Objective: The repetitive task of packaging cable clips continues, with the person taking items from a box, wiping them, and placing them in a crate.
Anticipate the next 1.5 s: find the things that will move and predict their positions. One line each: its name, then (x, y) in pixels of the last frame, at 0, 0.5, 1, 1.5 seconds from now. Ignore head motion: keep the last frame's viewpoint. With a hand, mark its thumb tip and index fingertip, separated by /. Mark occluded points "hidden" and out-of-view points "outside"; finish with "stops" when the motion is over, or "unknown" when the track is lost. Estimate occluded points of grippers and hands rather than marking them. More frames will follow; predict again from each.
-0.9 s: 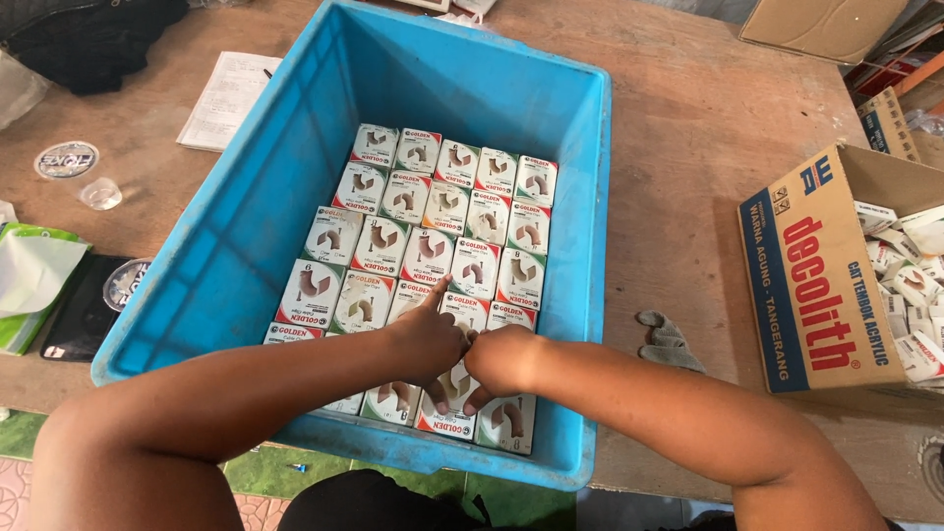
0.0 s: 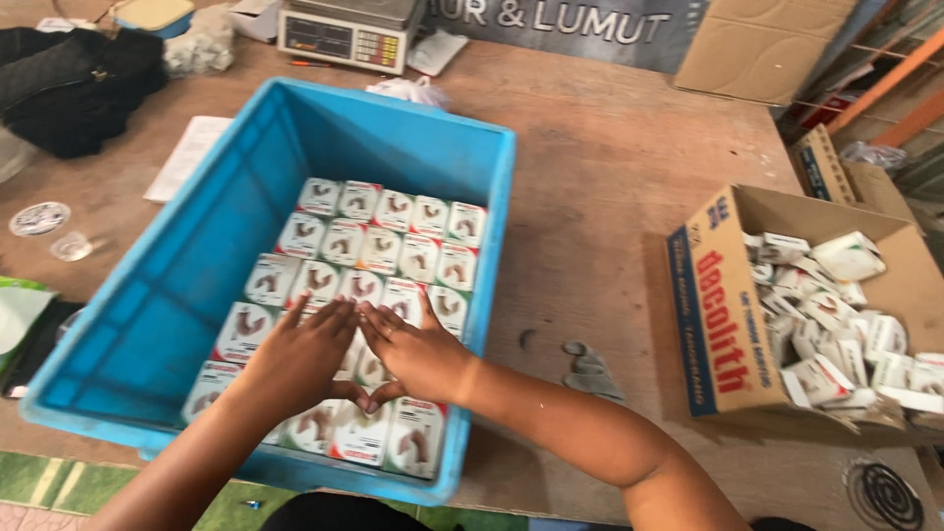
left hand: (360, 410)/(355, 320) (503, 448)/(488, 334) (593, 461)/(592, 372) (608, 462)/(611, 394)
right hand: (370, 410)/(363, 323) (517, 449)/(494, 346) (604, 461)/(596, 382) (610, 464)/(607, 398)

